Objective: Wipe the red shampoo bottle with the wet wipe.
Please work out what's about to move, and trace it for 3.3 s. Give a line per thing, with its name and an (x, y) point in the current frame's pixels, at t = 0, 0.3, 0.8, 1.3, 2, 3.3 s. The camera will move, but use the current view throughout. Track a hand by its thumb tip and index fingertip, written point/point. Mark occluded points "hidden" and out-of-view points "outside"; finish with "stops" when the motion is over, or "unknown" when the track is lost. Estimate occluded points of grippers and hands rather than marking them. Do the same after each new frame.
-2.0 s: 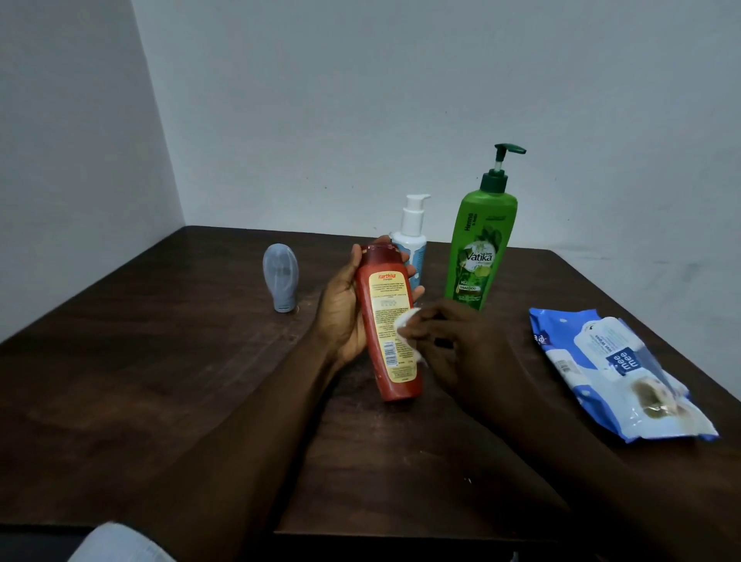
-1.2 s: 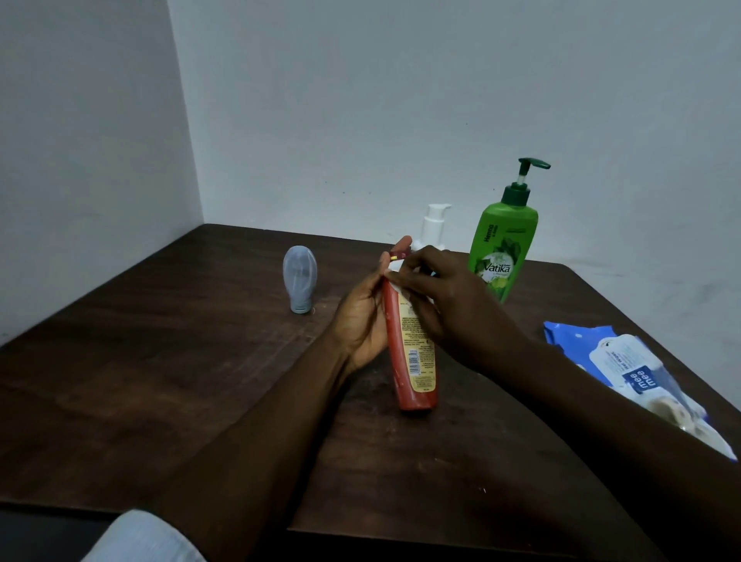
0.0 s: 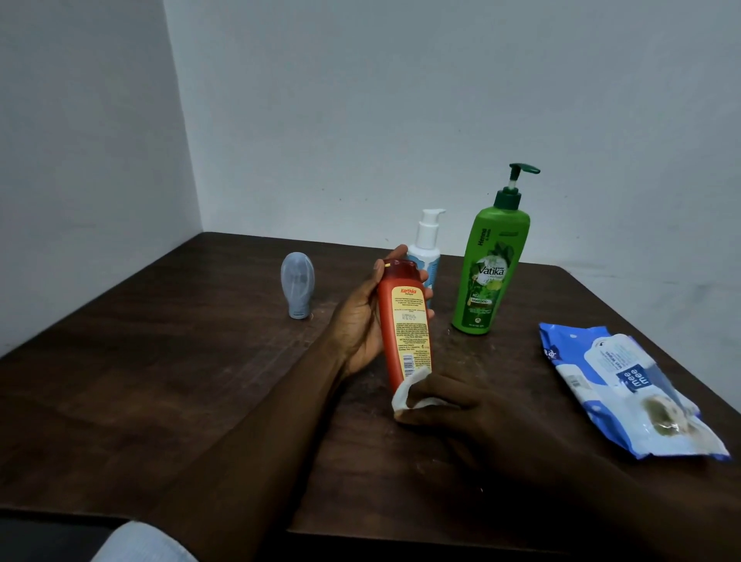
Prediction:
white wet wipe: (410, 393) (423, 396) (397, 354) (385, 277) (419, 265) (434, 263)
right hand: (424, 452)/(402, 415) (451, 439)/(423, 415) (414, 380)/(395, 364) (386, 300)/(380, 288) (424, 258)/(427, 247) (436, 267)/(439, 248)

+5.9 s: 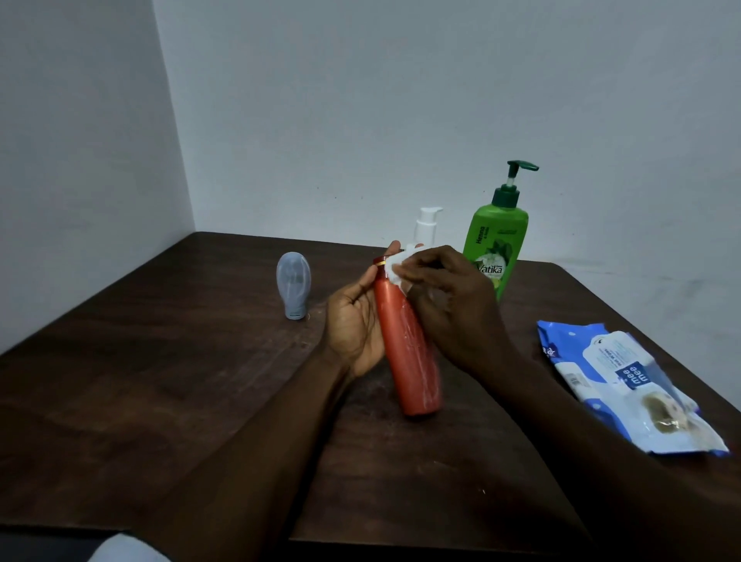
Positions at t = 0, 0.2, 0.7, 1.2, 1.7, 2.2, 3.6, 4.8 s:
red shampoo bottle: hidden (405, 340) (402, 333) (405, 335) (405, 321) (404, 324) (398, 329) (397, 335)
white wet wipe: (399, 265) (381, 285) (390, 373) (398, 408) (405, 364) (402, 272) (424, 397) (381, 313)
right hand: (411, 283)/(400, 263) (397, 292)/(383, 280) (405, 382)/(386, 371) (411, 439)/(388, 414) (416, 373)/(409, 352) (410, 275)/(407, 259) (430, 407)/(421, 392) (390, 327)/(383, 311)

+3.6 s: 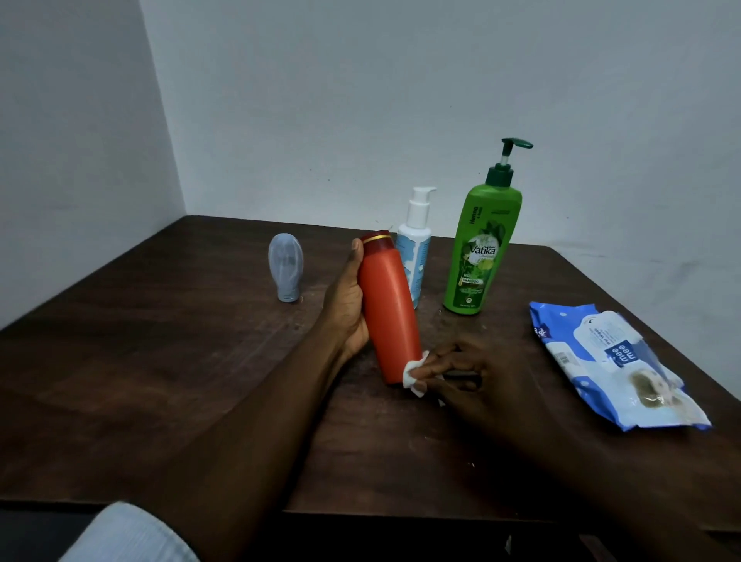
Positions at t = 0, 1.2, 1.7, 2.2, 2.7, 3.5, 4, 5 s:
white wet wipe: (415, 374) (373, 293) (415, 372) (420, 373) (381, 372) (399, 237) (376, 288) (390, 243)
left hand: (364, 246)/(397, 266) (365, 247)/(409, 265) (362, 244)/(407, 262) (362, 245)/(407, 263) (362, 245)/(405, 261) (372, 242)/(394, 239) (370, 243)/(401, 264) (374, 223)/(396, 220)
right hand: (421, 384)/(412, 370) (382, 307)/(375, 291) (431, 400)/(416, 385) (433, 380)/(420, 371) (379, 348)/(359, 357) (401, 235)/(403, 222) (380, 292)/(379, 276) (391, 239)/(392, 225)

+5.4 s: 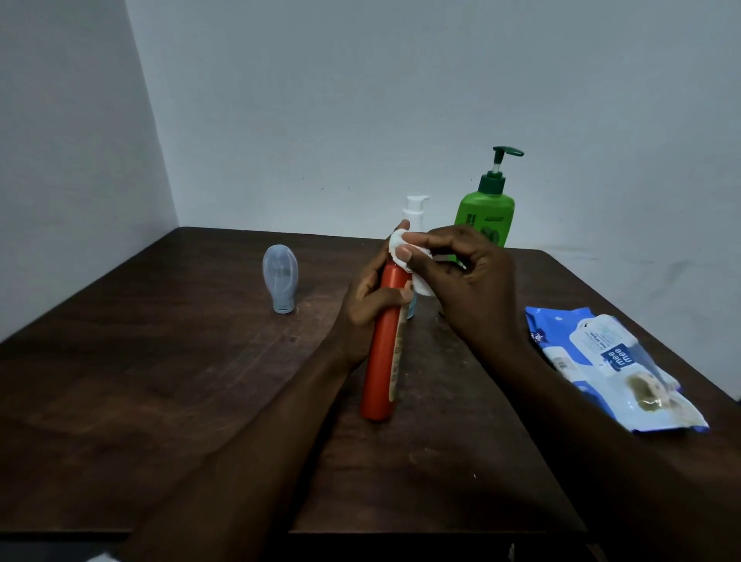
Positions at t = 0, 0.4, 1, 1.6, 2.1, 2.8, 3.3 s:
red shampoo bottle: (386, 331) (388, 331) (408, 321) (427, 318) (427, 329) (424, 316) (430, 315)
white wet wipe: (405, 254) (418, 264) (441, 262) (426, 235) (407, 260) (507, 271) (436, 252)
left hand: (408, 294)/(410, 242) (383, 292)/(396, 289) (408, 281)/(410, 240) (424, 292)/(390, 231) (427, 302)/(402, 236) (432, 309)/(424, 245) (437, 311)/(430, 258)
right hand: (406, 249)/(409, 234) (419, 266)/(421, 248) (438, 245)/(434, 234) (428, 227)/(409, 235) (410, 249)/(394, 245) (513, 268)/(506, 248) (444, 251)/(431, 239)

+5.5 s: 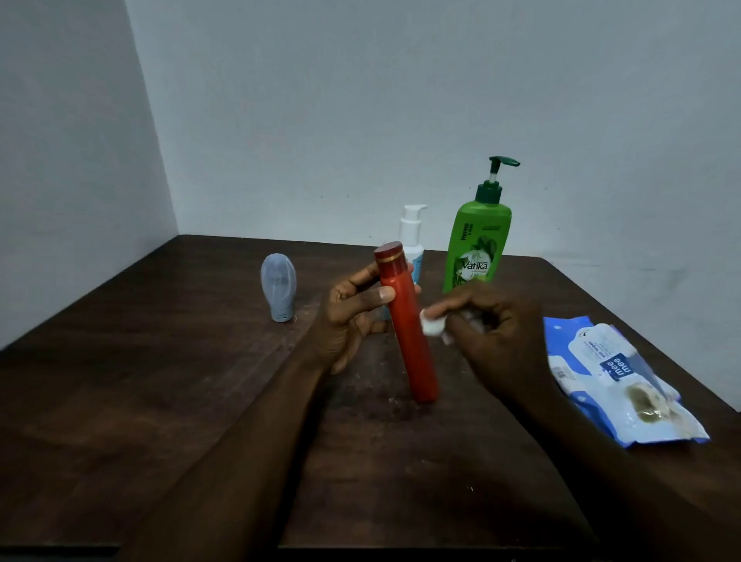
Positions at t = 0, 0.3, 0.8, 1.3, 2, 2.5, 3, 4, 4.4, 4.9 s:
red shampoo bottle: (406, 322) (406, 329) (394, 331) (389, 331) (387, 332) (383, 326) (384, 331) (361, 300) (361, 297) (366, 295)
white wet wipe: (434, 324) (415, 268) (407, 274) (402, 364) (372, 288) (367, 361) (385, 401) (398, 315) (368, 320) (379, 318)
left hand: (402, 291)/(405, 268) (396, 287)/(405, 269) (389, 278)/(401, 267) (369, 267)/(400, 271) (364, 266)/(398, 270) (360, 265)/(396, 275) (384, 280)/(376, 274) (343, 279)/(358, 292) (341, 282)/(355, 305) (350, 285)/(366, 301)
right hand: (446, 309)/(431, 309) (423, 268)/(418, 246) (412, 283)/(406, 261) (413, 372)/(399, 358) (385, 297)/(370, 289) (383, 371)/(365, 364) (409, 413)/(373, 406) (391, 307)/(401, 291) (369, 328)/(367, 307) (383, 316)/(390, 300)

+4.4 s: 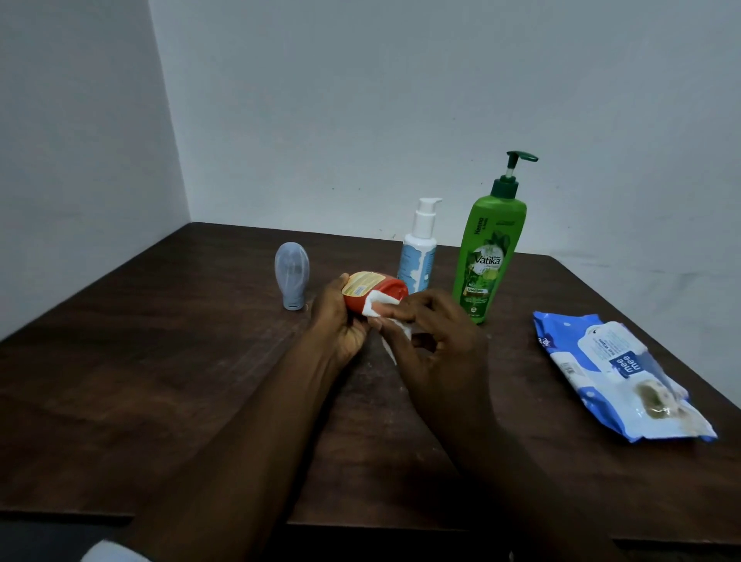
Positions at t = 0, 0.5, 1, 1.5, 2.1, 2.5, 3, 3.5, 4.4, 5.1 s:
red shampoo bottle: (373, 290) (378, 288) (377, 289) (378, 290) (368, 291) (385, 294) (389, 301) (384, 303) (385, 296) (375, 277)
white wet wipe: (384, 311) (396, 309) (410, 310) (426, 331) (391, 282) (443, 299) (403, 274) (385, 241) (375, 358) (383, 315)
left hand: (354, 274)/(367, 297) (364, 277)/(377, 294) (359, 272)/(370, 286) (354, 272)/(366, 285) (355, 272)/(371, 287) (360, 269)/(371, 280) (380, 243)/(385, 254) (356, 244)/(386, 234) (360, 246)/(400, 262) (350, 236)/(372, 240)
right hand: (386, 319)/(385, 298) (400, 308)/(407, 291) (409, 291)/(419, 278) (426, 315)/(426, 303) (396, 309)/(393, 287) (452, 293)/(451, 280) (404, 272)/(405, 266) (387, 255)/(385, 236) (385, 374)/(373, 364) (377, 317)/(399, 291)

